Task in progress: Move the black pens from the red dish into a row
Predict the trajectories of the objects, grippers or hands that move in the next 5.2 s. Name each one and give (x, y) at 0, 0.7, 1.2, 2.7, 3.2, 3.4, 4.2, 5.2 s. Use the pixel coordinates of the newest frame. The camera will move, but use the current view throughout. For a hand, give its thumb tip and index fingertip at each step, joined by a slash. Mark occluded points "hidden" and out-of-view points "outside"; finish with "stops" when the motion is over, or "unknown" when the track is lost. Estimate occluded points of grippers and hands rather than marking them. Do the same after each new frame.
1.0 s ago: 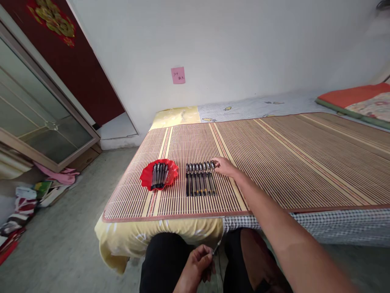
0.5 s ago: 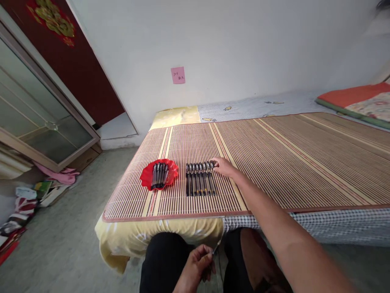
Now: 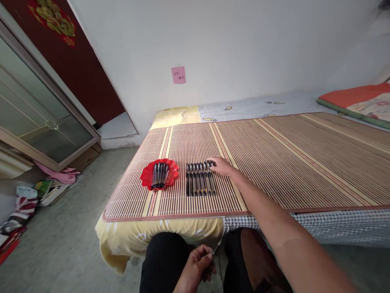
black pen: (216, 248) (215, 249) (217, 249) (216, 249) (217, 250) (216, 249) (217, 250) (207, 246)
left hand: (213, 252)/(212, 256) (213, 251)/(212, 256) (213, 252)/(212, 257) (213, 252)/(212, 257) (213, 252)/(213, 257) (213, 252)/(212, 257) (213, 252)/(213, 257) (209, 250)/(206, 246)
right hand: (211, 167)/(205, 160) (212, 167)/(207, 159) (210, 167)/(205, 159) (211, 168)/(206, 159) (216, 168)/(212, 159) (215, 168)/(210, 159) (215, 169)/(209, 159) (216, 215)/(212, 212)

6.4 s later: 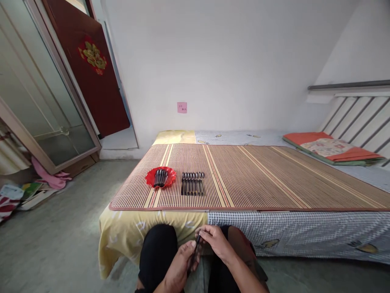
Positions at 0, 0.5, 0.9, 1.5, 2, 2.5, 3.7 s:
black pen: (196, 247) (201, 245) (207, 245) (204, 246) (204, 243) (205, 248) (199, 250)
left hand: (197, 241)/(198, 252) (199, 242)/(200, 253) (204, 246)/(200, 252) (203, 244)/(204, 258) (204, 244)/(202, 255) (207, 248)/(205, 261) (205, 248)/(207, 257)
right hand: (198, 230)/(196, 236) (200, 232)/(202, 238) (205, 235)/(207, 241) (203, 237)/(204, 242) (205, 234)/(202, 236) (224, 216)/(222, 217) (208, 228)/(205, 231)

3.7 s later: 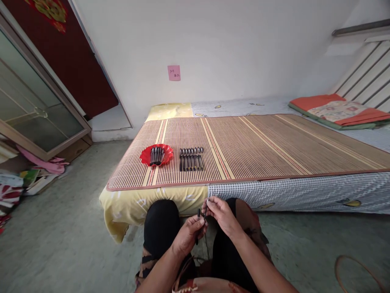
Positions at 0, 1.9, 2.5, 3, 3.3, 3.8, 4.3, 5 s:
black pen: (199, 223) hidden (206, 161) stops
left hand: (205, 218)/(206, 225) (200, 211)/(203, 221) (202, 215)/(204, 225) unknown

